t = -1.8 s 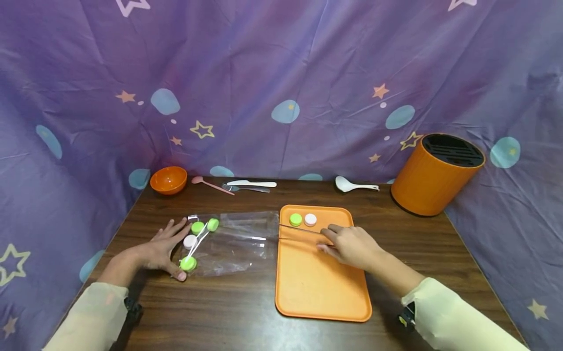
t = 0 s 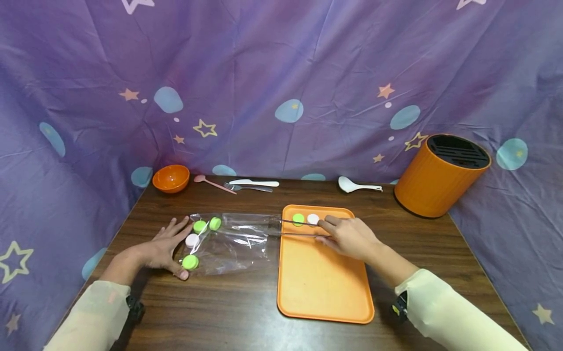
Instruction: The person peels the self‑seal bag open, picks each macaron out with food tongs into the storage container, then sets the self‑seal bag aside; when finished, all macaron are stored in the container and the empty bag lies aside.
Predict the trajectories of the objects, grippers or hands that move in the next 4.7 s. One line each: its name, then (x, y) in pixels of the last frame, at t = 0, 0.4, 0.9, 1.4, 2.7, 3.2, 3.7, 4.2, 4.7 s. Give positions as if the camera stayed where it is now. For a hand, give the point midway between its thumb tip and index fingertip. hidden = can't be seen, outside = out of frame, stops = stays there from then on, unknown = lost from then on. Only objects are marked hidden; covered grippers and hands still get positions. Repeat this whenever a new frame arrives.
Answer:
metal food tongs: (292, 228) (278, 234) (255, 235) (244, 234) (260, 235) (267, 235) (295, 234) (331, 228) (357, 231)
green macaron: (216, 224) (216, 224) (216, 224) (215, 224) (227, 228) (232, 227) (260, 225) (296, 213) (324, 215)
right hand: (325, 232) (311, 238) (287, 239) (270, 234) (283, 240) (290, 240) (319, 242) (354, 240) (379, 248)

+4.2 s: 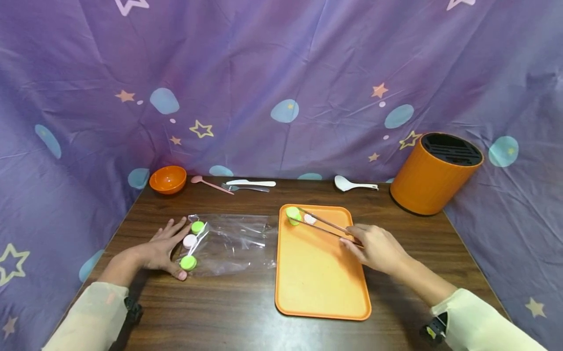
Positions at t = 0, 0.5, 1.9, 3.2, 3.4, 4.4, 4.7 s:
metal food tongs: (327, 226) (353, 229) (356, 231) (284, 238) (279, 238) (249, 237) (241, 237)
green macaron: (293, 213) (321, 214) (323, 218) stops
right hand: (351, 239) (375, 246) (377, 249) (319, 246) (314, 245) (281, 243) (270, 238)

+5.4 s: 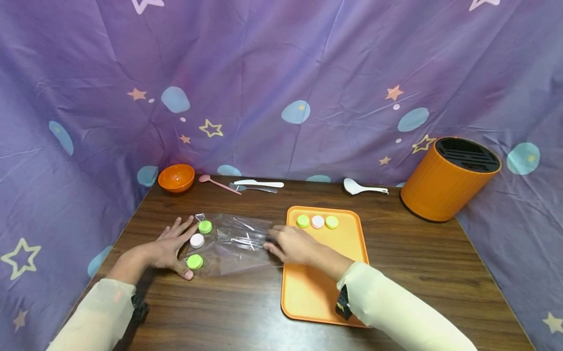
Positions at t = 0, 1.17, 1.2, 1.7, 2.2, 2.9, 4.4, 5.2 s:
metal food tongs: (245, 238) (237, 237) (237, 237) (254, 235) (264, 237) (296, 236) (336, 247) (324, 250)
green macaron: (205, 227) (207, 227) (207, 227) (222, 225) (231, 230) (263, 227) (302, 233) (302, 233)
right hand: (273, 238) (262, 240) (263, 240) (280, 237) (290, 242) (322, 244) (360, 255) (354, 260)

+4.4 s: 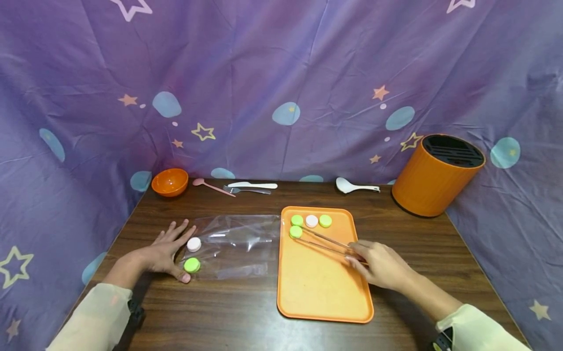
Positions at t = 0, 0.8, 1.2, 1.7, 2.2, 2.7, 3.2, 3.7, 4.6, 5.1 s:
metal food tongs: (329, 245) (318, 249) (305, 260) (286, 260) (264, 259) (249, 257) (238, 255) (231, 253) stops
right hand: (353, 252) (346, 257) (334, 266) (314, 263) (293, 262) (279, 256) (266, 254) (257, 251) stops

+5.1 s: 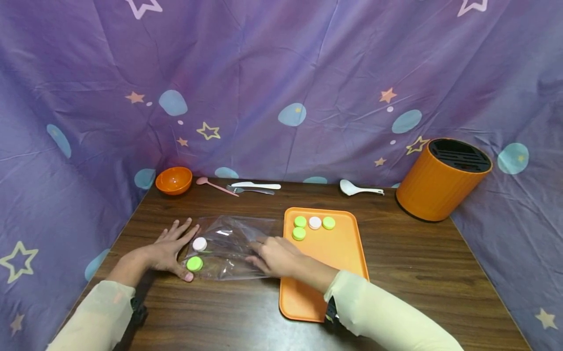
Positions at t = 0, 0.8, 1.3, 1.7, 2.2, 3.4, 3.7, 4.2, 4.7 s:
metal food tongs: (233, 251) (255, 243) (281, 240) (300, 240) (323, 239) (345, 247) (345, 247) (347, 248) (338, 245)
pale pink macaron: (200, 244) (223, 235) (249, 232) (266, 230) (291, 227) (314, 233) stops
right hand: (259, 253) (281, 245) (308, 246) (326, 248) (349, 250) (369, 258) (369, 258) (372, 260) (364, 257)

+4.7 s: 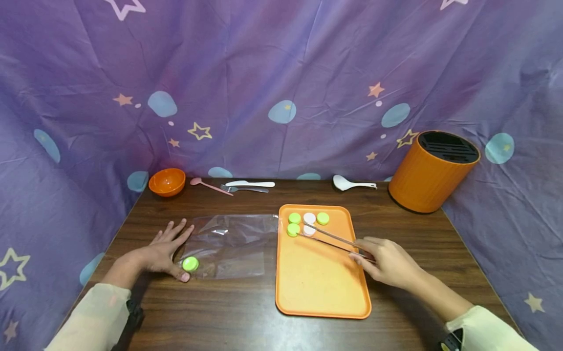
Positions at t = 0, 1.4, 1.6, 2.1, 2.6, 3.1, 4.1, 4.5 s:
metal food tongs: (332, 240) (258, 258) (245, 260) (235, 262) (227, 262) (225, 262) (242, 253) (255, 248)
green macaron: (190, 263) (190, 263) (190, 263) (190, 263) (190, 263) (191, 264) (208, 250) (222, 244)
right hand: (357, 251) (286, 260) (277, 259) (268, 263) (257, 261) (253, 261) (271, 252) (284, 249)

